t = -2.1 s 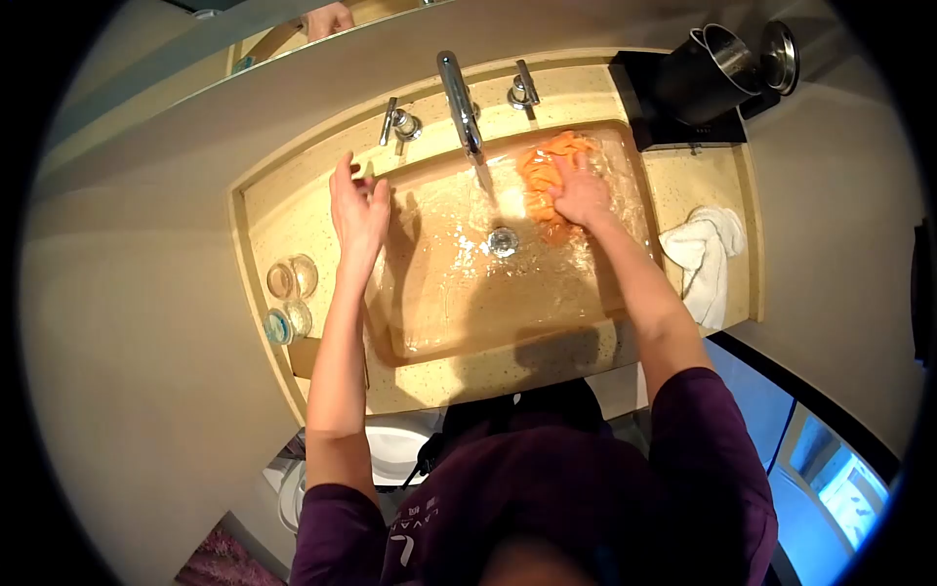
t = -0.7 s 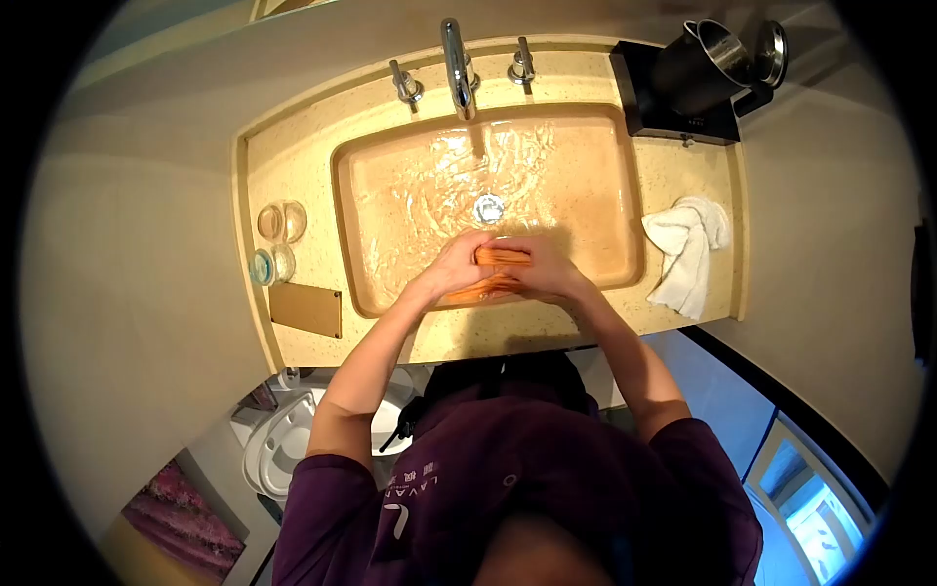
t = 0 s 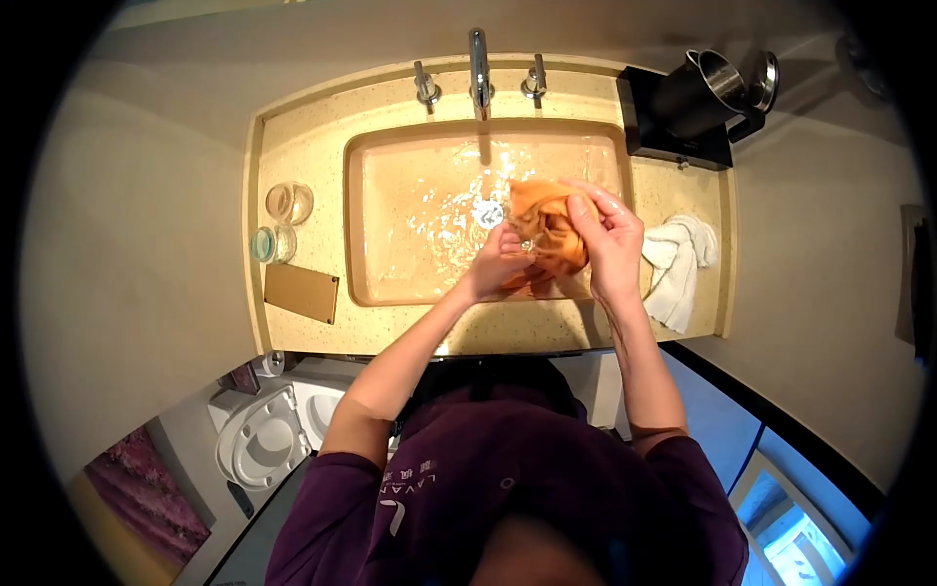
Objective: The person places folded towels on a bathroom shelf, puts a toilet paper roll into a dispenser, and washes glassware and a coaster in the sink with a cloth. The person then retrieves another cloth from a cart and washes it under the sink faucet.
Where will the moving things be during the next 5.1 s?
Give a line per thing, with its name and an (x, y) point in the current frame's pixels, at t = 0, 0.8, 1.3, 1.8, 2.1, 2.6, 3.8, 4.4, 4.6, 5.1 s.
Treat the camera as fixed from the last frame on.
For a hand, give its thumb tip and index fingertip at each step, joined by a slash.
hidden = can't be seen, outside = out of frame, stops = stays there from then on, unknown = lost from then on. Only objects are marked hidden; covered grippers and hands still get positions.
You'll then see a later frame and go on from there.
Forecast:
orange cloth: (548, 224) (507, 198) (491, 237) (492, 249) (497, 225) (499, 243) (318, 183) (346, 185) (341, 196) (392, 232)
left hand: (529, 258)/(523, 227) (422, 226)/(418, 220) (415, 281)/(415, 273) (394, 243)/(382, 248) (483, 239)/(485, 184) (479, 245)/(471, 243) (281, 214)/(280, 171) (310, 209)/(310, 171) (294, 223)/(301, 179) (322, 214)/(329, 193)
right hand: (567, 200)/(558, 186) (624, 180)/(611, 167) (577, 262)/(581, 257) (586, 226)/(593, 236) (574, 220)/(573, 222) (594, 257)/(595, 240) (480, 239)/(480, 237) (481, 237)/(482, 242) (435, 262)/(433, 261) (442, 213)/(419, 214)

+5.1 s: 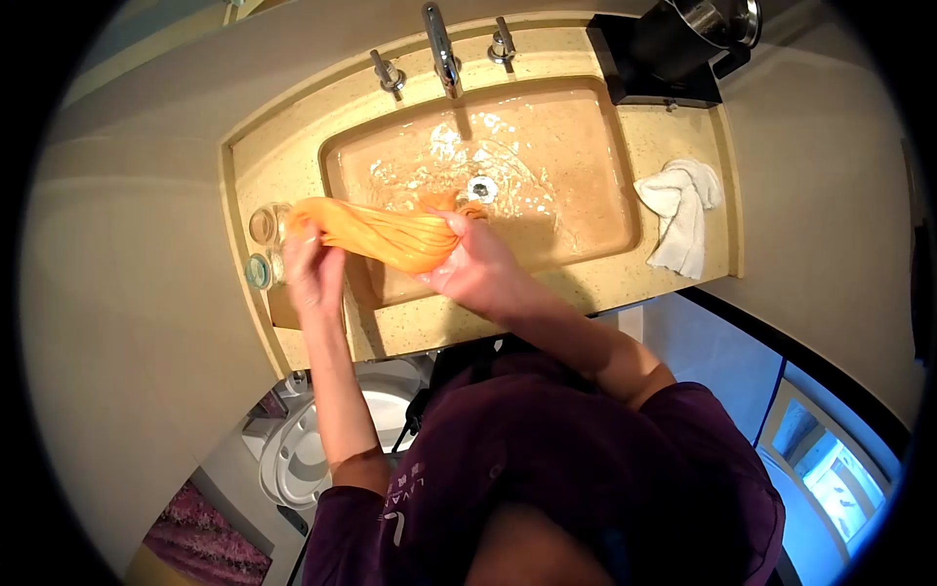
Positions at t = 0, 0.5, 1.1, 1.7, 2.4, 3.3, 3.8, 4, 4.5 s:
orange cloth: (384, 234) (448, 237) (465, 212) (465, 196) (465, 208) (511, 234) (472, 209) (468, 213) (454, 229)
left hand: (308, 233)/(310, 209) (416, 166)/(448, 179) (451, 159)/(456, 154) (453, 138)/(458, 122) (457, 163)/(462, 160) (509, 246)/(511, 232) (454, 178)/(470, 176) (463, 174)/(486, 176) (504, 183)/(504, 201)
right hand: (432, 205)/(408, 210) (466, 216)/(442, 216) (457, 237)/(450, 231) (479, 192)/(448, 199) (466, 227)/(476, 190) (493, 190)/(478, 221) (488, 176)/(475, 168) (450, 241)/(442, 235) (442, 331)/(439, 311)

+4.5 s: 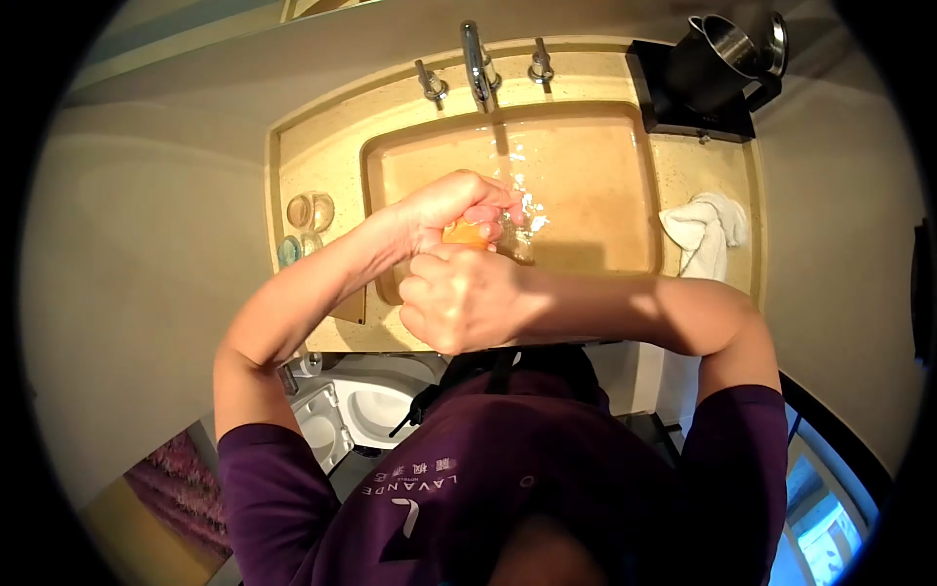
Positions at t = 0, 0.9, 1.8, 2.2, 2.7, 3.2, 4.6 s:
orange cloth: (466, 234) hidden hidden (501, 265) (537, 272) (557, 386) (755, 287)
white towel: (704, 233) (704, 233) (704, 233) (704, 233) (699, 260) (727, 250) (650, 349)
left hand: (519, 196)/(518, 214) (523, 234)/(515, 234) (516, 243)/(504, 248) (518, 243)/(506, 235) (550, 231)/(577, 224) (575, 373)/(598, 339) (652, 347)/(658, 317)
right hand: (441, 326)/(440, 306) (453, 310)/(461, 303) (449, 319)/(454, 315) (560, 311)/(559, 296) (724, 236)/(722, 226) (744, 209)/(781, 204) (633, 370)/(649, 351)

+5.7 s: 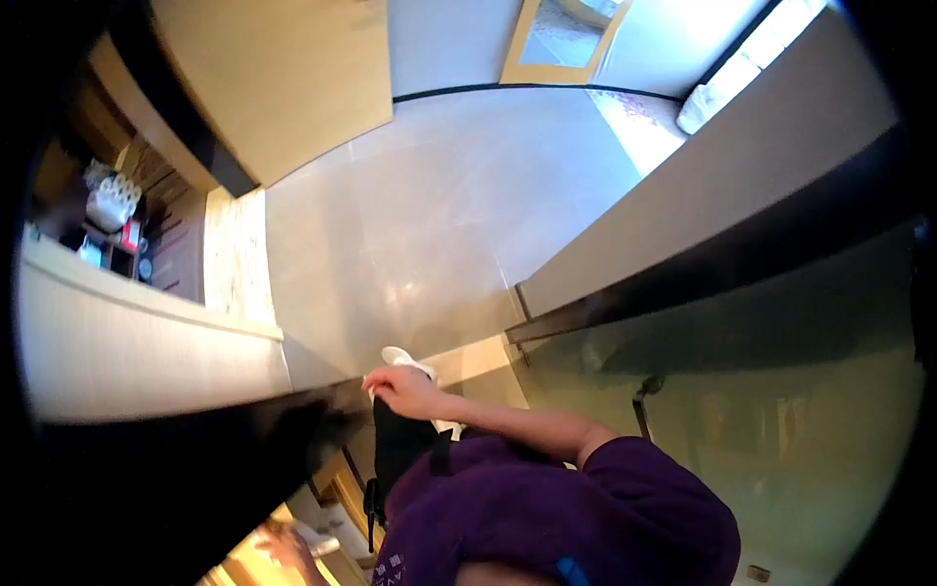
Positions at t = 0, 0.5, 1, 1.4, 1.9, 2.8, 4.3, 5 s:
left hand: (282, 509)/(259, 500) (279, 269)/(268, 259) (242, 308)/(244, 319) (206, 179)/(200, 179) (166, 125)/(161, 122) (88, 222)/(85, 220) unknown
right hand: (377, 389)/(368, 386) (312, 238)/(302, 243) (278, 164)/(270, 169) (237, 135)/(231, 143) (165, 168)/(162, 174) (99, 270)/(100, 276) (89, 287)/(90, 291) (80, 299)/(82, 302)

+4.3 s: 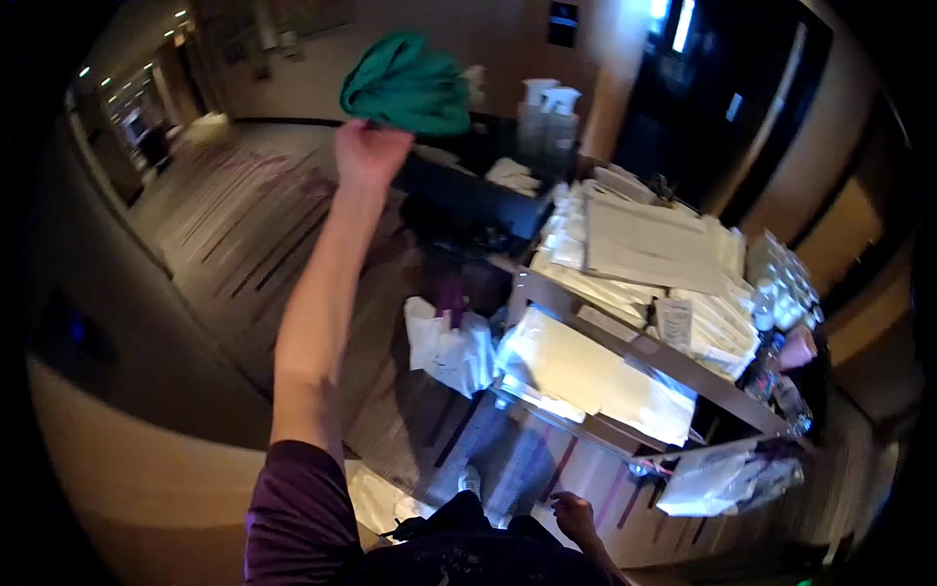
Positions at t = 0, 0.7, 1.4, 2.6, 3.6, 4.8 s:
green cloth: (406, 86) outside outside hidden hidden (126, 456)
left hand: (363, 104)/(382, 85) outside outside unknown
right hand: (558, 504)/(554, 498) (449, 573)/(443, 569) unknown

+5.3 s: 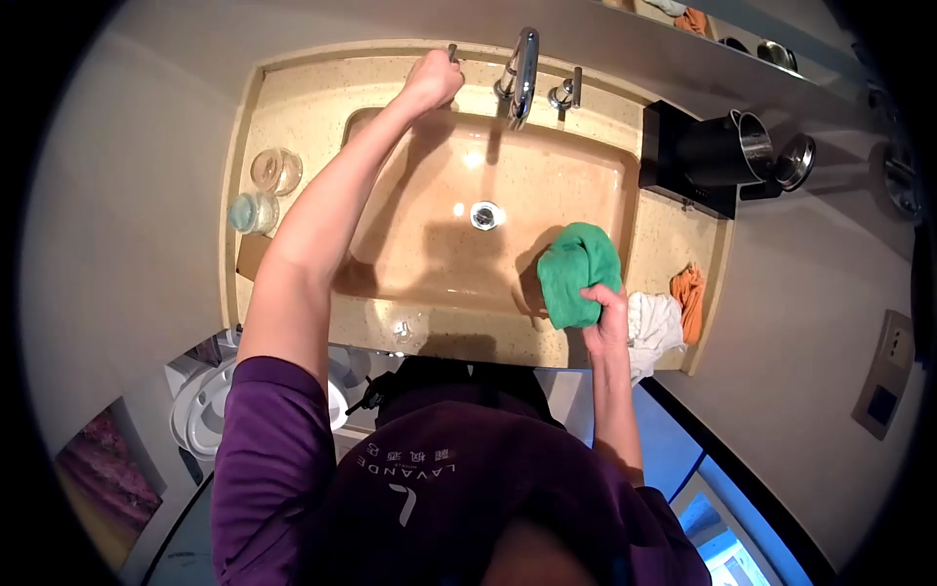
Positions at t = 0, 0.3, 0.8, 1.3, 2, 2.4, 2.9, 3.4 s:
green cloth: (578, 274) (576, 269) (569, 266) (502, 230) (504, 201) (518, 186) (512, 212) (528, 197)
left hand: (459, 65)/(449, 70) (454, 66)/(446, 66) (451, 68)/(442, 59) (503, 218)/(507, 219) (457, 180)/(466, 173) (488, 183)/(480, 169) (496, 186)/(514, 189) (436, 179)/(448, 173)
right hand: (586, 292)/(586, 258) (584, 288)/(581, 255) (575, 279)/(574, 250) (506, 235)/(511, 219) (548, 176)/(551, 169) (511, 195)/(528, 155) (537, 196)/(530, 186) (621, 169)/(620, 161)

